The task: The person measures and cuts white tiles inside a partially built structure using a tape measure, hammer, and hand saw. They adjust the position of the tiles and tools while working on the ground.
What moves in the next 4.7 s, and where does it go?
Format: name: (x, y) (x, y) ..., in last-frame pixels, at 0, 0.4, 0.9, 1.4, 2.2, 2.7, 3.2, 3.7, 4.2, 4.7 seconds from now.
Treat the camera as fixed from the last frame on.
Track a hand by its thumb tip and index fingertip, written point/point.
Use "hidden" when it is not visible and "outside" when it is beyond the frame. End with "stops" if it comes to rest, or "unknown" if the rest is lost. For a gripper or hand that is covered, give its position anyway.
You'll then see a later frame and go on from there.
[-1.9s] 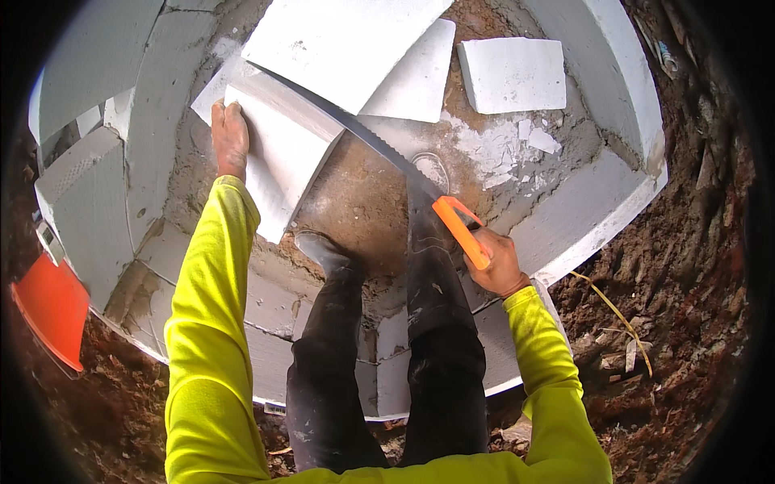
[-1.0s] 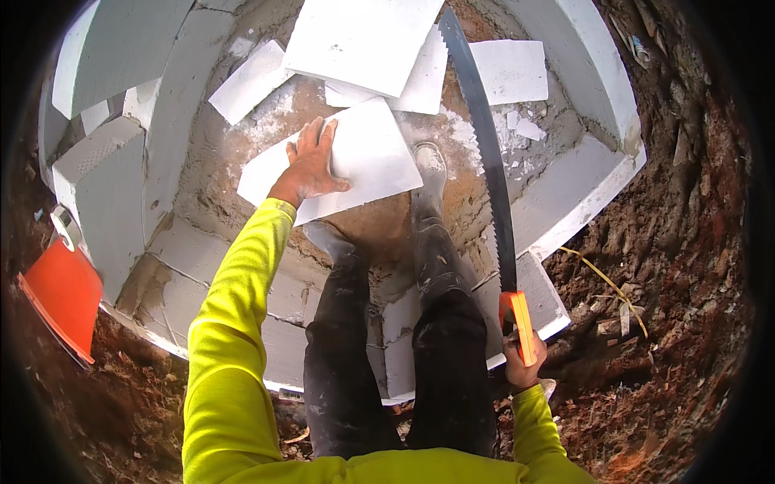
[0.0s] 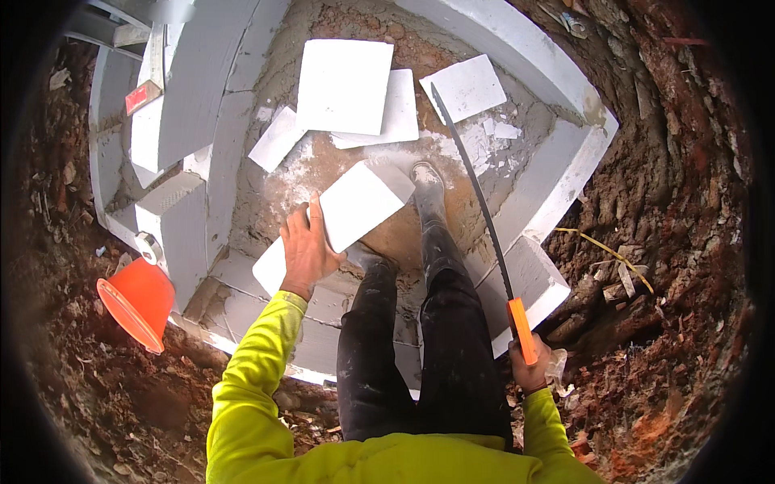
hand saw with orange handle: (484, 212) (447, 193) (443, 192) (416, 248) (422, 211) (424, 207) (427, 185) (424, 171) (415, 200) (422, 157)
long white concrete block: (333, 224) (306, 128) (316, 118) (316, 114) (313, 116) (318, 118) (319, 116) (323, 115) (322, 112) (333, 114)
left hand: (336, 250)/(311, 192) (315, 160)/(302, 80) (312, 153)/(330, 75) (393, 117)/(374, 74) (393, 113)/(369, 89) (388, 107)/(366, 85) (386, 107)/(361, 83) (390, 106)/(365, 81) (385, 101)/(362, 78) (382, 107)/(362, 85)
right hand: (511, 343)/(516, 343) (503, 344)/(514, 325) (462, 312)/(477, 292) (402, 390)/(437, 353) (400, 381)/(435, 336) (406, 358)/(439, 317) (401, 327)/(431, 289) (393, 311)/(421, 270) (400, 330)/(426, 289) (397, 280)/(416, 244)

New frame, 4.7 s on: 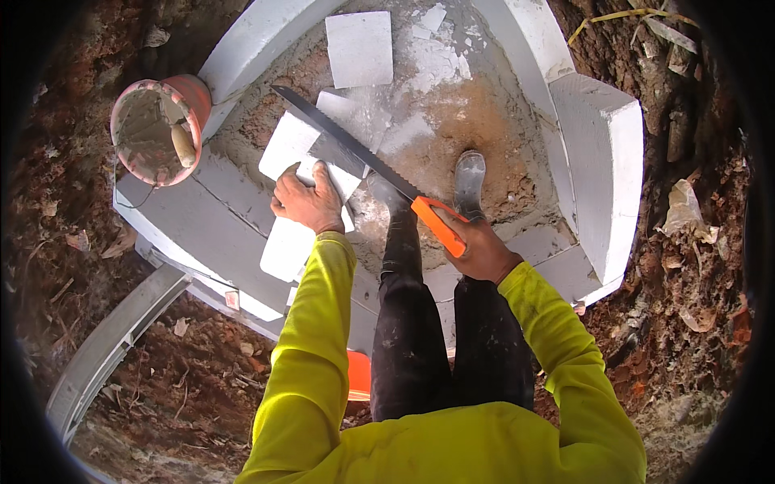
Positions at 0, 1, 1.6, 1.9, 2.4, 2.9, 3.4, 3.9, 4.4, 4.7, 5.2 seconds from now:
hand saw with orange handle: (373, 162) (378, 148) (407, 197) (436, 245) (376, 189) (379, 147) (404, 139) (408, 118) (399, 119) (362, 148) hidden
left hand: (318, 167)/(296, 170) (314, 167)/(292, 169) (308, 171)/(298, 168) (325, 164)/(301, 170) (331, 160)/(300, 168) (324, 161)/(296, 167) (303, 174)/(293, 164) (306, 174)/(289, 168) (314, 168)/(292, 164) (285, 203)/(260, 202) (152, 167)/(155, 177)
right hand: (452, 257)/(440, 220) (450, 224)/(439, 190) (497, 299)/(491, 263) (497, 322)/(489, 288) (468, 282)/(454, 244) (445, 223)/(432, 187) (480, 207)/(473, 178) (473, 180)/(469, 154) (477, 195)/(479, 174) (418, 154)/(413, 138) (186, 151)/(181, 130)

